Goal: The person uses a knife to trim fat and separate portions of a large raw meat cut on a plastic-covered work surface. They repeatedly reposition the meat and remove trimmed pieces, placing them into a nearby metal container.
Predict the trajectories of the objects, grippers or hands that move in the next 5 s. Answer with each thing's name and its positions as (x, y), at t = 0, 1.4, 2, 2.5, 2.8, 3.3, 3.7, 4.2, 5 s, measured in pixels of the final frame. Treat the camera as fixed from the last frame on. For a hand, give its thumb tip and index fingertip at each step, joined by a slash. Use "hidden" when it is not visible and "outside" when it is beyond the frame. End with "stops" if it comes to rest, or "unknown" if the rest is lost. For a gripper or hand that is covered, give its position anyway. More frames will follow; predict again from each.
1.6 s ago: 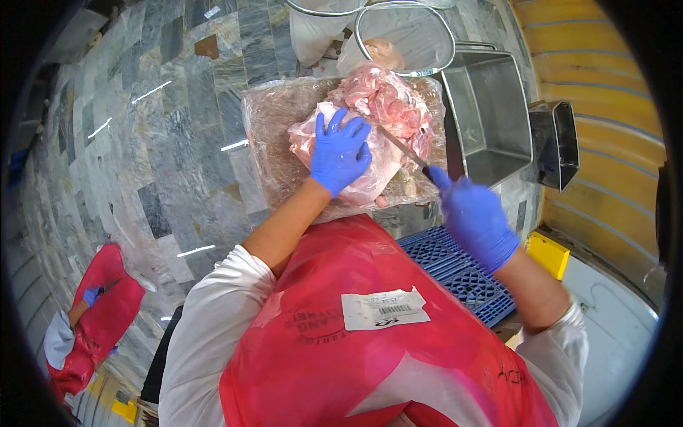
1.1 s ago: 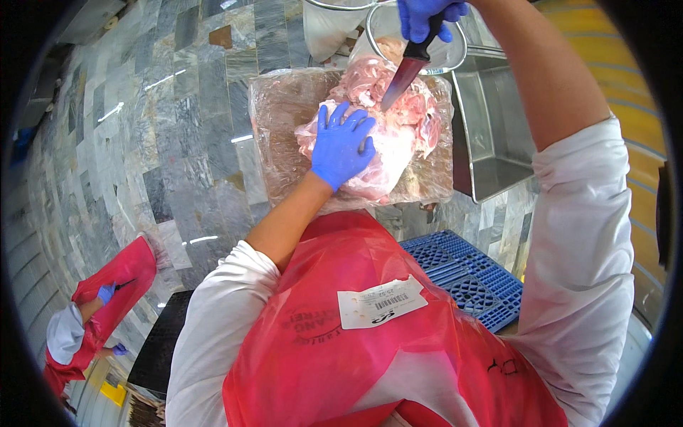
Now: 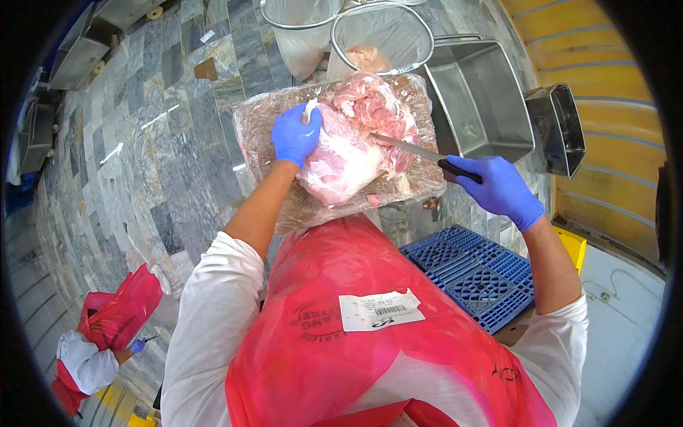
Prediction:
black-handled knife: (427, 155) (402, 177) (399, 173) (399, 180) (393, 182) (398, 185) (419, 203) (408, 199) (423, 207)
large raw meat cut: (356, 138) (356, 136) (354, 129) (352, 133) (355, 133) (353, 124) (351, 127) stops
left hand: (316, 111)/(305, 106) (318, 107)/(314, 110) (309, 104)/(305, 107) (308, 101)/(303, 105) (314, 100)/(307, 106) (362, 143)/(363, 123) (353, 125)/(354, 122) (351, 126)/(352, 133) (353, 133)/(351, 138)
right hand: (459, 178)/(450, 160) (404, 210)/(413, 202) (400, 199)/(406, 209) (400, 202)/(403, 213) (396, 212)/(408, 211) (404, 223)/(413, 214) (422, 245)/(424, 238) (422, 232)/(426, 215) (428, 234)/(436, 214)

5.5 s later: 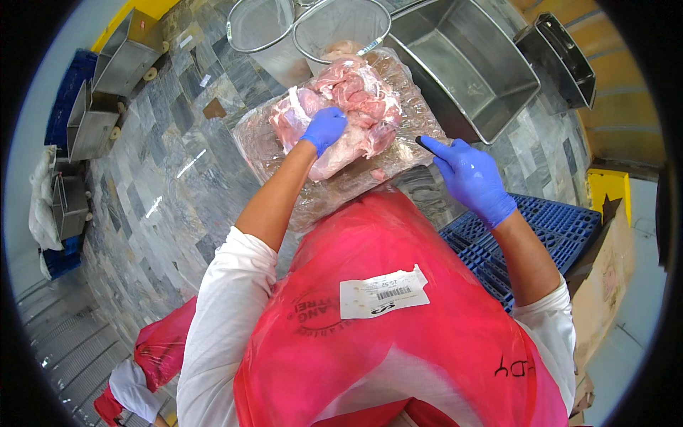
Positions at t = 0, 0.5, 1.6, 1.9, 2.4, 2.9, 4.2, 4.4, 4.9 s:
black-handled knife: (418, 140) (375, 101) (408, 125) (423, 141) (416, 163) (424, 174) (369, 114) (360, 113) (362, 108)
large raw meat cut: (338, 116) (338, 116) (325, 130) stops
left hand: (343, 120)/(343, 122) (349, 120)/(347, 120) (326, 135)/(324, 135) (315, 116)/(318, 114) (308, 125)/(305, 125) (326, 15)/(317, 10) (328, 123)/(311, 103) (326, 119)/(309, 99) (314, 115)/(294, 97)
right hand: (438, 162)/(426, 140) (405, 102)/(400, 100) (449, 127)/(440, 120) (456, 156)/(453, 142) (442, 190)/(443, 173) (441, 197)/(443, 181) (416, 121)/(400, 109) (402, 114)/(385, 107) (413, 107)/(377, 101)

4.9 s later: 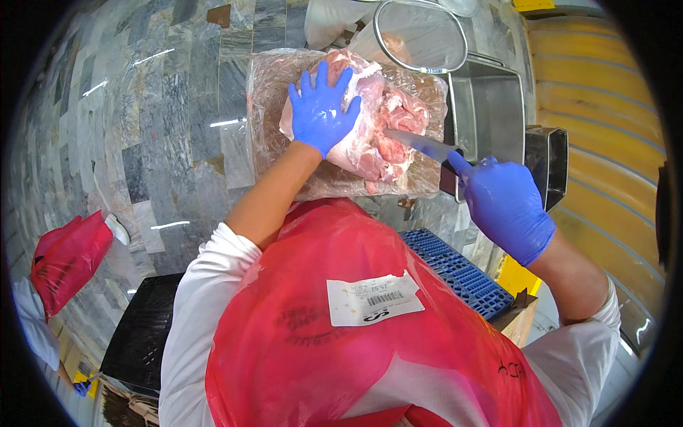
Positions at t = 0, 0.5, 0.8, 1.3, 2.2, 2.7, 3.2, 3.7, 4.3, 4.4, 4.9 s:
black-handled knife: (433, 148) (416, 176) (405, 176) (426, 183) (411, 177) (403, 176) (431, 185) (435, 170) (439, 138) (445, 151) (411, 171)
left hand: (356, 99)/(348, 68) (344, 92)/(346, 68) (340, 91)/(341, 66) (350, 86)/(336, 53) (350, 80)/(344, 53) (350, 76)/(343, 50) (365, 129)/(363, 121) (367, 126)/(367, 124) (365, 134)/(365, 130) (361, 129)/(361, 126) (357, 114)/(354, 113)
right hand: (477, 184)/(453, 155) (428, 214)/(431, 191) (407, 210)/(416, 190) (437, 220)/(440, 199) (426, 213)/(428, 192) (405, 209)/(414, 191) (440, 229)/(446, 204) (458, 213)/(454, 189) (471, 165)/(466, 146) (471, 182)/(467, 152) (423, 204)/(430, 182)

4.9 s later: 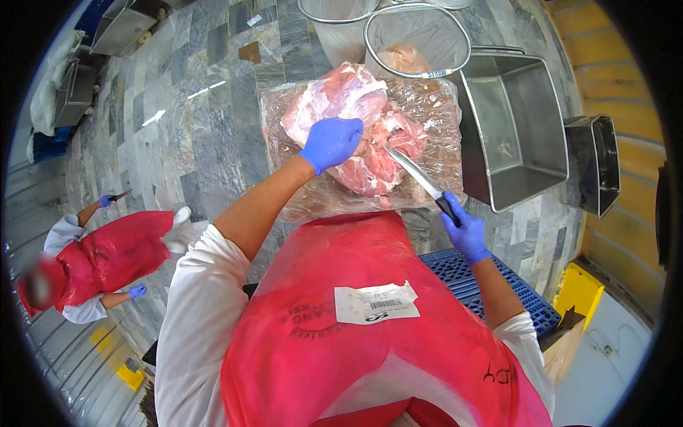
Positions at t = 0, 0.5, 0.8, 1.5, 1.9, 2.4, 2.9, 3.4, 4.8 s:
black-handled knife: (427, 184) (407, 187) (414, 192) (448, 209) (424, 215) (434, 198) (439, 216) (438, 222) (441, 233)
left hand: (356, 134)/(355, 133) (353, 131)/(353, 132) (359, 147)/(358, 146) (364, 137)/(365, 128) (369, 144)/(369, 122) (361, 135)/(359, 133) (360, 149)/(358, 148) (380, 144)/(374, 145) (371, 132)/(359, 129)
right hand: (442, 216)/(448, 193) (413, 219)/(419, 199) (425, 225)/(424, 210) (452, 257)/(467, 235) (430, 259)/(447, 237) (435, 238)/(446, 224) (443, 259)/(455, 244) (441, 261)/(454, 244) (437, 269)/(448, 256)

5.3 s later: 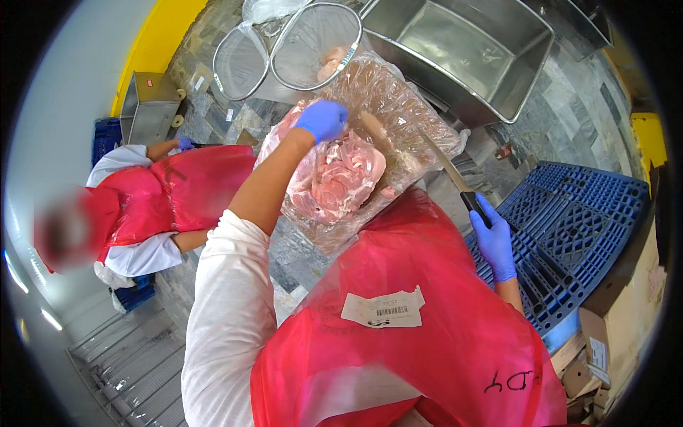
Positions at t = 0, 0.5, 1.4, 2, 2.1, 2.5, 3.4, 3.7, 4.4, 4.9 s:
black-handled knife: (458, 179) (461, 133) (397, 181) (362, 173) (360, 167) (376, 172) (361, 153) (374, 168) (337, 154) (376, 176)
left hand: (340, 122)/(341, 116) (336, 112)/(329, 103) (324, 194)/(316, 193) (301, 175)/(282, 179) (294, 179)/(281, 182) (294, 195)/(289, 194) (308, 196)/(303, 193) (305, 202)/(306, 201) (310, 199)/(309, 198) (315, 201)/(315, 200)
right hand: (472, 213)/(479, 195) (478, 154)/(478, 136) (438, 205)/(429, 175) (402, 189)/(390, 165) (399, 183)/(388, 158) (421, 185)/(403, 161) (400, 156)/(374, 143) (415, 184)/(396, 164) (359, 145)/(358, 140) (411, 198)/(394, 173)

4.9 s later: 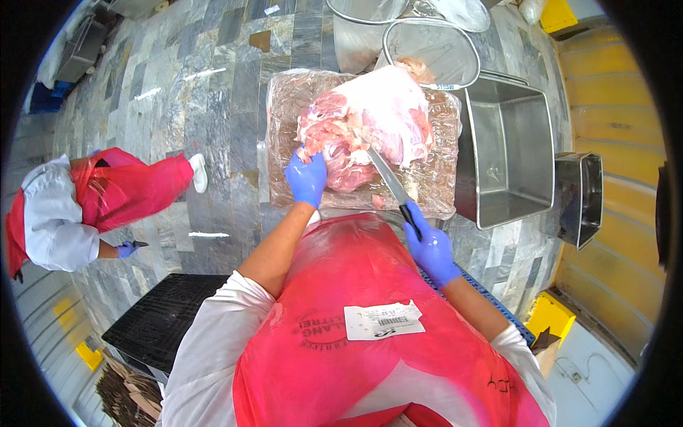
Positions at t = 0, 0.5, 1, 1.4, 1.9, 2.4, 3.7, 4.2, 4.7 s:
black-handled knife: (395, 188) (418, 188) (417, 141) (416, 174) (429, 187) (419, 166) (392, 181) (397, 176) (399, 173)
left hand: (316, 153)/(312, 152) (315, 154)/(312, 154) (335, 169)/(334, 167) (339, 169)/(333, 167) (327, 168)/(321, 167) (325, 166)/(319, 164) (338, 170)/(325, 170) (342, 172)/(320, 174) (331, 118)/(317, 93)
right hand: (406, 227)/(411, 200) (440, 215)/(435, 198) (446, 144)/(442, 140) (437, 203)/(433, 182) (455, 221)/(452, 198) (450, 192)/(445, 174) (402, 218)/(408, 197) (406, 211)/(414, 189) (417, 204)/(418, 196)

